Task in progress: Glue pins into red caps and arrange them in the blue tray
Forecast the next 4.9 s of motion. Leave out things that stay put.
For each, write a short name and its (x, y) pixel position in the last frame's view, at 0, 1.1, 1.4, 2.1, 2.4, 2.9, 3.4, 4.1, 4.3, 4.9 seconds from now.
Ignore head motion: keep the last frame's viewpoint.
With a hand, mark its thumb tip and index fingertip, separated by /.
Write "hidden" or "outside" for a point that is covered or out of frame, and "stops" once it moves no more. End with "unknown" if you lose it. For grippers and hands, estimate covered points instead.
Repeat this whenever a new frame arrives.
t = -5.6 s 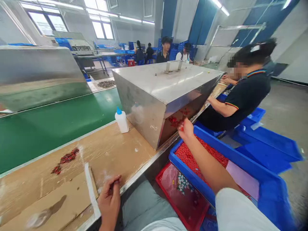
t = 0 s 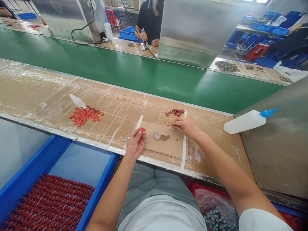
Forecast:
red round cap: (142, 130) (143, 131) (142, 131) (142, 131) (142, 131) (146, 136) (148, 145) (146, 145) stops
small red and metal pin: (173, 124) (164, 126) (162, 130) (161, 131) (160, 132) (167, 127) (154, 143) (150, 144) stops
left hand: (141, 132)/(141, 128) (143, 134)/(141, 129) (142, 133)/(141, 129) (141, 133)/(141, 129) (141, 133)/(141, 129) (145, 138)/(145, 133) (147, 148)/(147, 142) (145, 148)/(144, 143) stops
right hand: (173, 126)/(170, 126) (164, 129)/(164, 126) (162, 132)/(161, 130) (161, 134)/(159, 131) (161, 134)/(158, 131) (167, 130)/(168, 126) (156, 149)/(157, 142) (152, 150)/(153, 144) stops

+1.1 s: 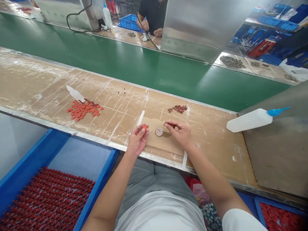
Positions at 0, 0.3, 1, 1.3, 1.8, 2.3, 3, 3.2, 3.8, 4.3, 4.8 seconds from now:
red round cap: (145, 127) (145, 127) (144, 127) (144, 127) (149, 132) (151, 142) (149, 142) (149, 142) (147, 143) (147, 144) (151, 143)
small red and metal pin: (167, 123) (165, 126) (163, 128) (163, 128) (171, 124) (158, 141) (154, 141) (153, 141) (152, 143) (151, 143) (155, 143)
left hand: (145, 130)/(144, 125) (144, 129)/(144, 125) (144, 129)/(143, 125) (143, 129)/(143, 125) (148, 134)/(148, 130) (150, 144)/(150, 139) (148, 145)/(147, 140) (148, 145)/(147, 140) (147, 146)/(146, 141) (147, 148)/(146, 142) (151, 146)/(150, 141)
right hand: (167, 125)/(167, 122) (165, 128)/(163, 126) (164, 130)/(162, 128) (164, 131)/(161, 128) (171, 126)/(172, 123) (159, 146)/(162, 139) (155, 147)/(157, 141) (155, 147)/(156, 141) (153, 148)/(155, 142) (152, 149)/(153, 143) (155, 148)/(157, 143)

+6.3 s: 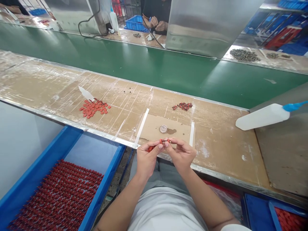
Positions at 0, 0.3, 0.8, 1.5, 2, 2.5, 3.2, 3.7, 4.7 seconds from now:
red round cap: (161, 141) (162, 142) (159, 140) (155, 145) (155, 148) (155, 153) (161, 159) (158, 152) (159, 147)
small red and metal pin: (166, 141) (168, 140) (164, 138) (159, 140) (156, 141) (157, 146) (163, 151) (163, 147) (166, 146)
handful of red caps: (150, 149) (150, 149) (148, 149) (145, 148) (147, 149) (146, 153) (144, 154) (143, 155) hidden
left hand: (163, 146)/(160, 142) (162, 147)/(160, 142) (160, 146)/(158, 141) (157, 147)/(153, 145) (157, 149)/(153, 147) (159, 154)/(154, 152) (162, 161)/(157, 157) (158, 154)/(154, 150) (158, 155)/(157, 146)
right hand: (166, 145)/(170, 141) (165, 144)/(169, 140) (164, 143)/(166, 139) (159, 143)/(160, 139) (155, 145)/(156, 139) (157, 150)/(158, 145) (162, 155)/(162, 149) (161, 151)/(164, 144) (164, 150)/(169, 145)

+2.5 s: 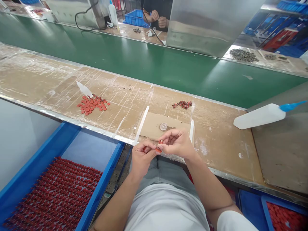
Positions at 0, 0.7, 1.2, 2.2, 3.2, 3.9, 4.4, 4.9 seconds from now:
red round cap: (158, 150) (164, 155) (161, 149) (162, 144) (163, 153) (178, 140) (217, 126) (214, 125)
small red and metal pin: (160, 143) (167, 147) (167, 144) (170, 143) (167, 146) (184, 139) (222, 125) (217, 124)
handful of red caps: (147, 150) (145, 151) (144, 152) hidden (145, 154) (141, 150) (148, 147) (151, 145)
left hand: (160, 151)/(155, 149) (163, 158)/(158, 154) (159, 151)/(156, 147) (159, 152)/(158, 143) (157, 152)/(157, 151) (142, 139)/(146, 139) (147, 139)/(151, 136) (148, 136)/(158, 131)
right hand: (158, 147)/(159, 142) (163, 152)/(163, 146) (163, 148)/(165, 141) (165, 147)/(170, 142) (164, 150)/(164, 142) (181, 145)/(182, 139) (217, 126)/(220, 123) unknown

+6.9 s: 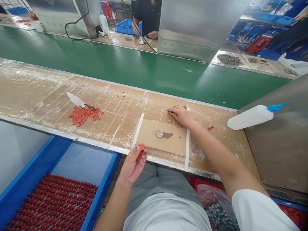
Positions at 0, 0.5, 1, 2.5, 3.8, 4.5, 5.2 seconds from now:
handful of red caps: (139, 156) (140, 145) hidden hidden hidden hidden hidden
red round cap: (142, 148) (144, 136) (147, 133) (145, 135) (150, 143) stops
small red and metal pin: (170, 112) (176, 116) (168, 123) (162, 130) (155, 141) (153, 141) (151, 143)
left hand: (140, 147)/(141, 145) (141, 136)/(143, 134) (146, 135)/(145, 131) (145, 137)/(144, 133) (149, 146)/(148, 141) stops
right hand: (171, 113)/(168, 112) (172, 118)/(172, 116) (167, 128)/(167, 123) (162, 132)/(160, 129) (156, 147)/(158, 141) (153, 147)/(155, 141) (153, 148)/(154, 142)

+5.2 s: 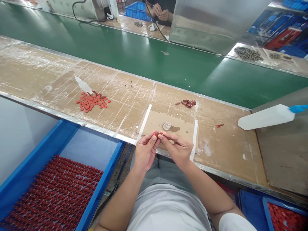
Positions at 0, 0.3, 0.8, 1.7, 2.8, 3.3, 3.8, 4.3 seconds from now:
handful of red caps: hidden hidden hidden (148, 142) (150, 143) (150, 144) (152, 145) (154, 146)
red round cap: (156, 134) (156, 133) (155, 134) (159, 136) (160, 137) (159, 138) (160, 141) (163, 146)
small red and metal pin: (161, 133) (161, 133) (160, 134) (164, 136) (165, 134) (165, 135) (165, 137) (168, 140)
left hand: (156, 137)/(155, 132) (156, 137)/(155, 132) (155, 138)/(154, 133) (159, 140)/(156, 136) (160, 141)/(157, 138) (160, 141)/(157, 138) (160, 143)/(157, 142) (164, 146)/(160, 145)
right hand: (161, 139)/(164, 133) (161, 139)/(164, 133) (160, 140)/(162, 134) (163, 140)/(166, 136) (164, 139)/(167, 133) (164, 139)/(167, 134) (164, 141)/(165, 135) (164, 144)/(167, 140)

